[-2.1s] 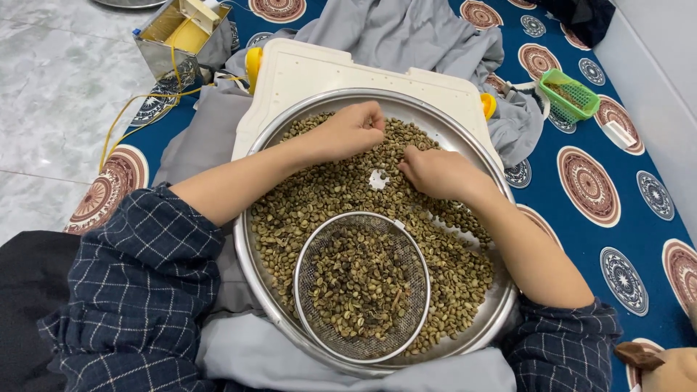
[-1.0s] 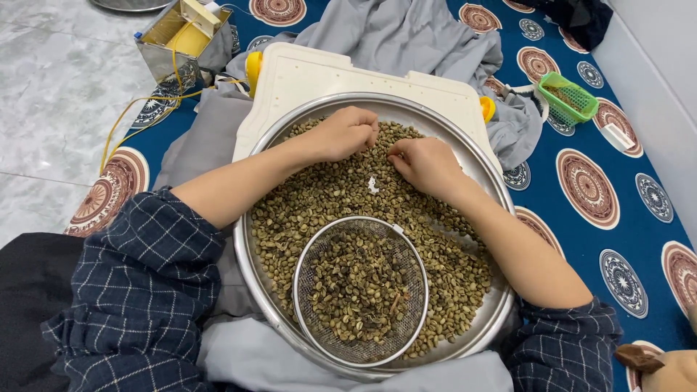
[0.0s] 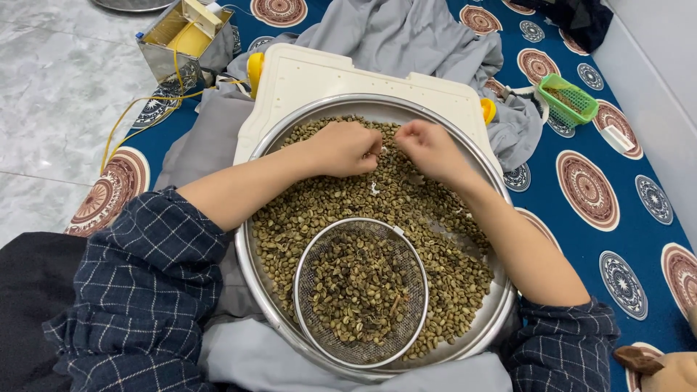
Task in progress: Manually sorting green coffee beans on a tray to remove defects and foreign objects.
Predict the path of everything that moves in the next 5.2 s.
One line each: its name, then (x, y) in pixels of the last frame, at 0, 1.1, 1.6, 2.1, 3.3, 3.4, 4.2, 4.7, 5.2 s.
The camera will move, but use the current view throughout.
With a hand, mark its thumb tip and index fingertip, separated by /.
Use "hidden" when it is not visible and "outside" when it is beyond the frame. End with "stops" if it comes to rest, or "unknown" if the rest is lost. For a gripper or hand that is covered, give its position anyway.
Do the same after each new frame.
left hand: (372, 155)/(369, 155) (370, 165)/(375, 166) (382, 149)/(376, 153) (388, 121)/(354, 142) (372, 150)/(369, 156) (373, 150)/(371, 152) (385, 137)/(380, 150) (358, 120)/(360, 126) (378, 163)/(381, 163)
right hand: (403, 136)/(396, 140) (394, 149)/(390, 150) (411, 143)/(401, 150) (392, 157)/(390, 154) (391, 155)/(391, 154) (394, 153)/(398, 152) (414, 129)/(413, 134) (391, 153)/(392, 161) (403, 150)/(398, 151)

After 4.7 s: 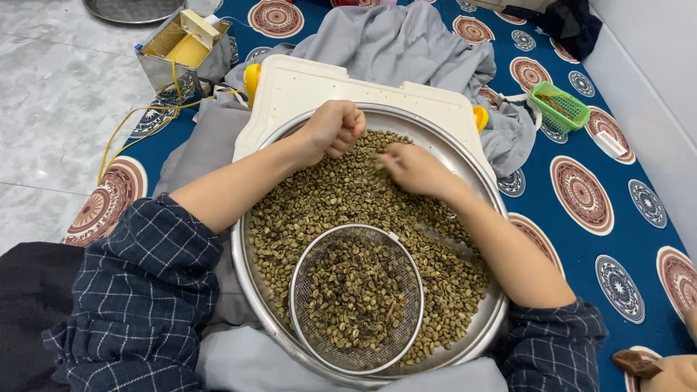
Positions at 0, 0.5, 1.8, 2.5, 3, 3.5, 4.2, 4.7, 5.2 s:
left hand: (353, 125)/(355, 131) (374, 167)/(377, 167) (369, 147)/(363, 136) (375, 171)/(369, 165) (379, 179)/(378, 179) (379, 191)/(375, 191) (363, 133)/(365, 139) (366, 147)/(368, 161) (369, 140)/(376, 156)
right hand: (386, 157)/(388, 165) (398, 154)/(394, 155) (387, 152)/(397, 178) (384, 179)/(386, 176) (412, 135)/(418, 141) (429, 129)/(431, 131) (395, 174)/(393, 178) (380, 188)/(379, 185) (401, 153)/(397, 157)

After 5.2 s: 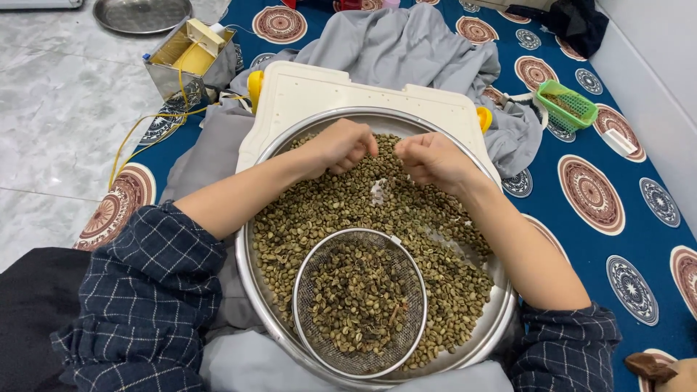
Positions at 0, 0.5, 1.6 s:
left hand: (366, 141)/(373, 156) (381, 136)/(370, 159) (351, 110)/(364, 113)
right hand: (399, 153)/(395, 157) (384, 141)/(380, 152) (373, 156)/(360, 159)

